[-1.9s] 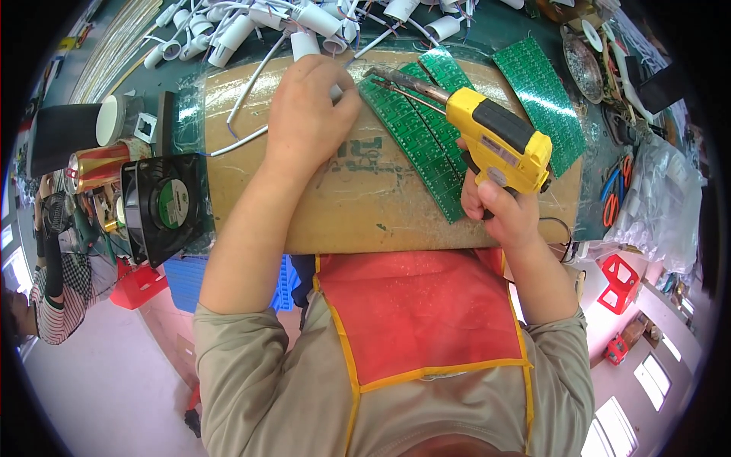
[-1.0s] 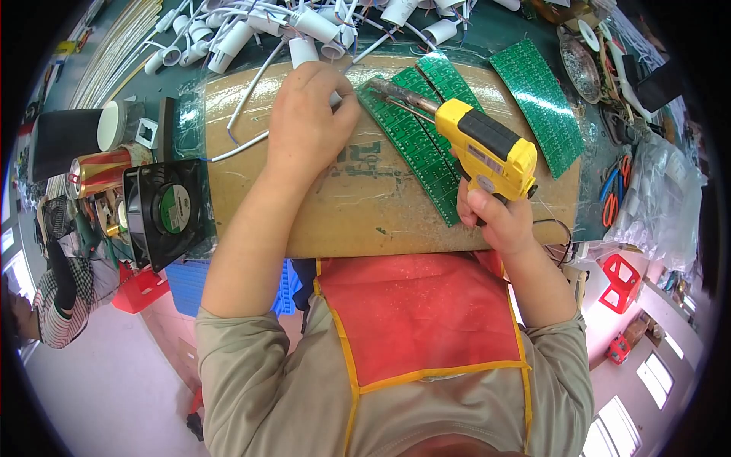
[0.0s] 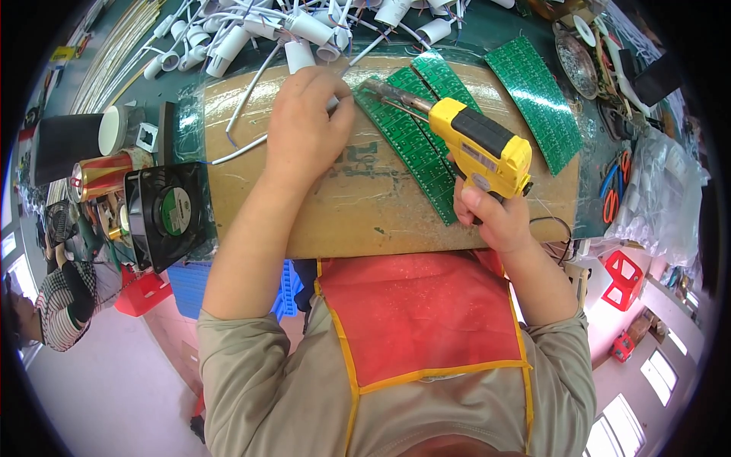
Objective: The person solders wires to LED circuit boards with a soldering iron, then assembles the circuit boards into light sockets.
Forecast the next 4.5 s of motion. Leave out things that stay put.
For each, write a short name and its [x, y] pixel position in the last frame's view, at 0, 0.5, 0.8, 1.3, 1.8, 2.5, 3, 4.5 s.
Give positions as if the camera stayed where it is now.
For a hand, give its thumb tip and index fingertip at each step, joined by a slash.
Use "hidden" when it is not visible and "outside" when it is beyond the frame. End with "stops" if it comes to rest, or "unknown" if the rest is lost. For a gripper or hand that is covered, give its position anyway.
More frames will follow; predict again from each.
yellow soldering gun: [477, 144] [476, 143] [472, 143] [472, 144] [516, 149] [533, 200] hidden [519, 188]
white light socket with wire: [332, 103] [336, 104] [336, 104] [337, 104] [338, 105] [336, 104] [337, 105] [315, 89]
right hand: [464, 191]/[452, 155] [460, 191]/[451, 161] [456, 192]/[451, 170] [455, 192]/[452, 175] [496, 201]/[479, 147] [510, 237]/[500, 185] unknown

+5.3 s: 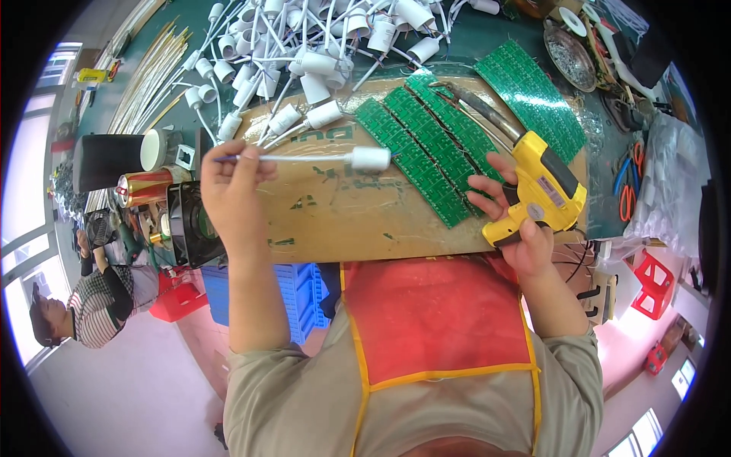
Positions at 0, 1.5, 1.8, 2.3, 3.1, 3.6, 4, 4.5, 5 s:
yellow soldering gun: [545, 179] [482, 164] [475, 161] [474, 156] [469, 155] [467, 158] [471, 158] [478, 168] [478, 172]
white light socket with wire: [370, 160] [338, 122] [337, 120] [339, 115] [338, 115] [339, 115] [340, 114] [340, 115] hidden
left hand: [248, 149]/[237, 140] [355, 132]/[354, 127] stops
right hand: [529, 221]/[503, 166] [465, 215]/[461, 196] [462, 211]/[462, 201] [464, 200]/[454, 176] [459, 201]/[453, 185] [457, 202]/[450, 182] [458, 202]/[452, 182] [460, 228]/[467, 209] [460, 226]/[466, 206]

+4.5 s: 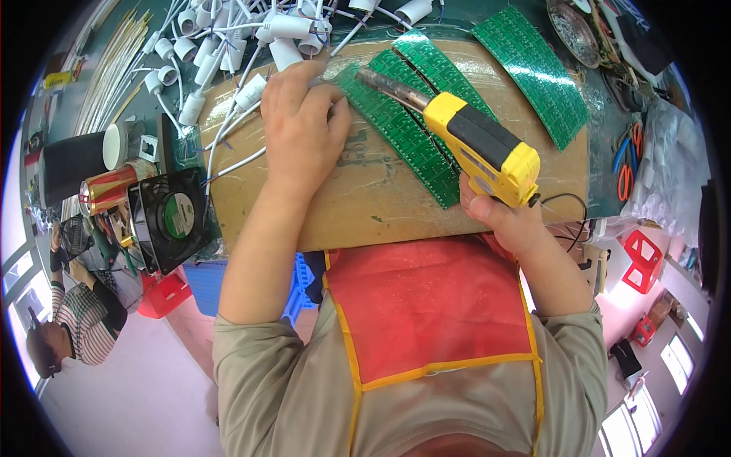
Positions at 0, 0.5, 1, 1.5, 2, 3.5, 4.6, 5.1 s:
yellow soldering gun: [479, 143] [478, 147] [478, 147] [474, 147] [476, 148] [643, 170] stops
right hand: [459, 210]/[467, 188] [458, 206]/[465, 184] [458, 205]/[465, 177] [452, 202]/[461, 182] [454, 203]/[463, 182] [637, 182]/[626, 158] [638, 167]/[629, 151] [638, 174]/[626, 151]

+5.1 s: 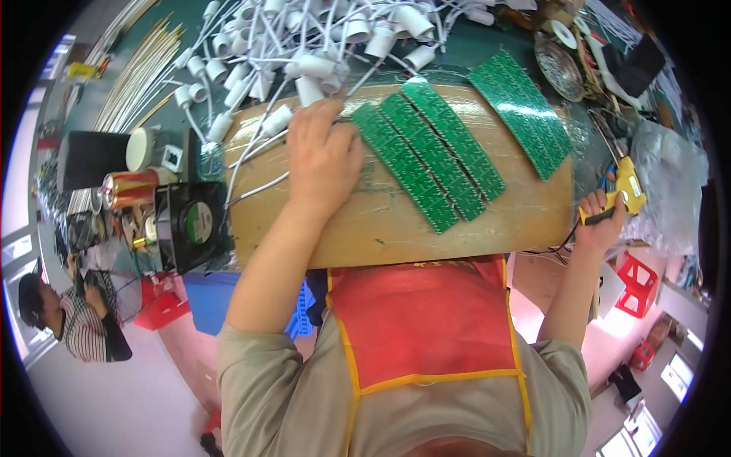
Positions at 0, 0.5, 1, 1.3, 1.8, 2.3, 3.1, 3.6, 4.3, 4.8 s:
yellow soldering gun: [626, 186] [584, 190] [535, 200] [505, 194] [484, 198] [472, 204] [467, 198] [472, 200] [464, 202] [472, 208]
white light socket with wire: [276, 120] [277, 119] [351, 154] [349, 150] [347, 143] stops
left hand: [354, 138]/[351, 131] [277, 120]/[266, 108] [342, 161]/[345, 130] [363, 167]/[361, 151] [357, 154]/[361, 145] stops
right hand: [621, 196]/[610, 176] [570, 220]/[551, 178] [516, 243]/[498, 193] [487, 241]/[470, 190] [465, 250]/[458, 200] [449, 249]/[457, 229] [445, 240]/[451, 219] [447, 243]/[454, 228] [442, 242]/[453, 223] [446, 248]/[451, 235]

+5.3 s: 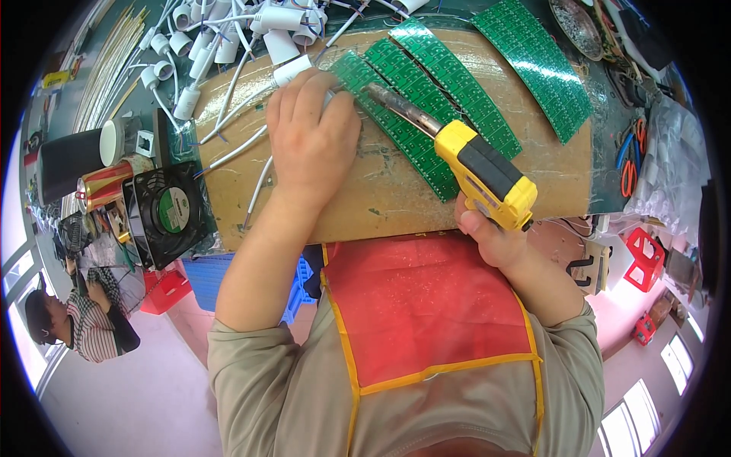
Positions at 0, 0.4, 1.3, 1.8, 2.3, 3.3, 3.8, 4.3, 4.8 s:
white light socket with wire: [328, 97] [325, 97] hidden hidden hidden hidden [318, 109] [329, 111] [329, 81]
left hand: [344, 106]/[347, 98] [344, 104]/[346, 97] [344, 106]/[347, 99] [344, 106]/[345, 101] [344, 106]/[346, 101] [346, 105]/[346, 100] [337, 113]/[316, 95] [295, 129]/[295, 112] [192, 46]/[191, 29]
right hand: [454, 219]/[460, 201] [454, 218]/[459, 196] [453, 216]/[460, 199] [451, 217]/[459, 204] [453, 217]/[458, 199] [461, 216]/[462, 194] [464, 211]/[463, 199] [463, 210]/[462, 176] [468, 208]/[461, 158]

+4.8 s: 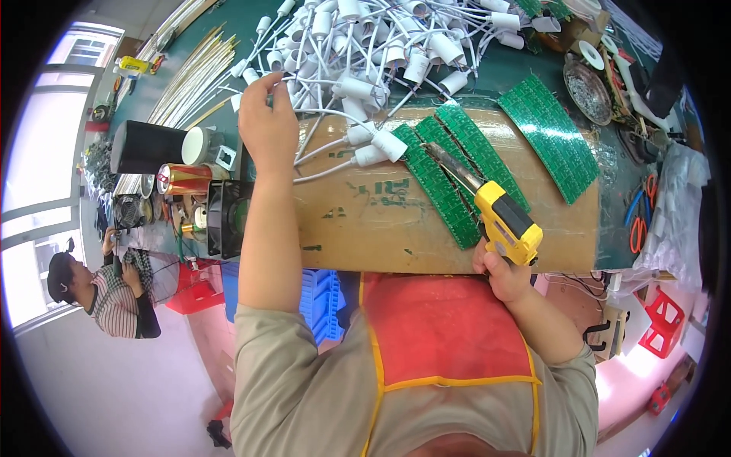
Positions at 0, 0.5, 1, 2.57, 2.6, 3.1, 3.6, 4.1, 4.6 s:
yellow soldering gun: [507, 219] [507, 219] [508, 224] [507, 239] [507, 240] [506, 238] [503, 236] [509, 237] [511, 233]
white light socket with wire: [355, 88] [364, 88] [371, 169] [392, 183] [392, 183] hidden hidden hidden hidden
left hand: [286, 92]/[287, 77] [364, 99]/[369, 80] [384, 177]/[387, 166] [403, 174]/[398, 165] [403, 174]/[398, 166] stops
right hand: [483, 256]/[483, 217] [484, 255]/[482, 236] [481, 262]/[482, 219] [479, 282]/[481, 258] [480, 282]/[482, 259] [481, 279]/[483, 260] [481, 275]/[485, 253] [485, 276]/[486, 250] [487, 272]/[489, 234]

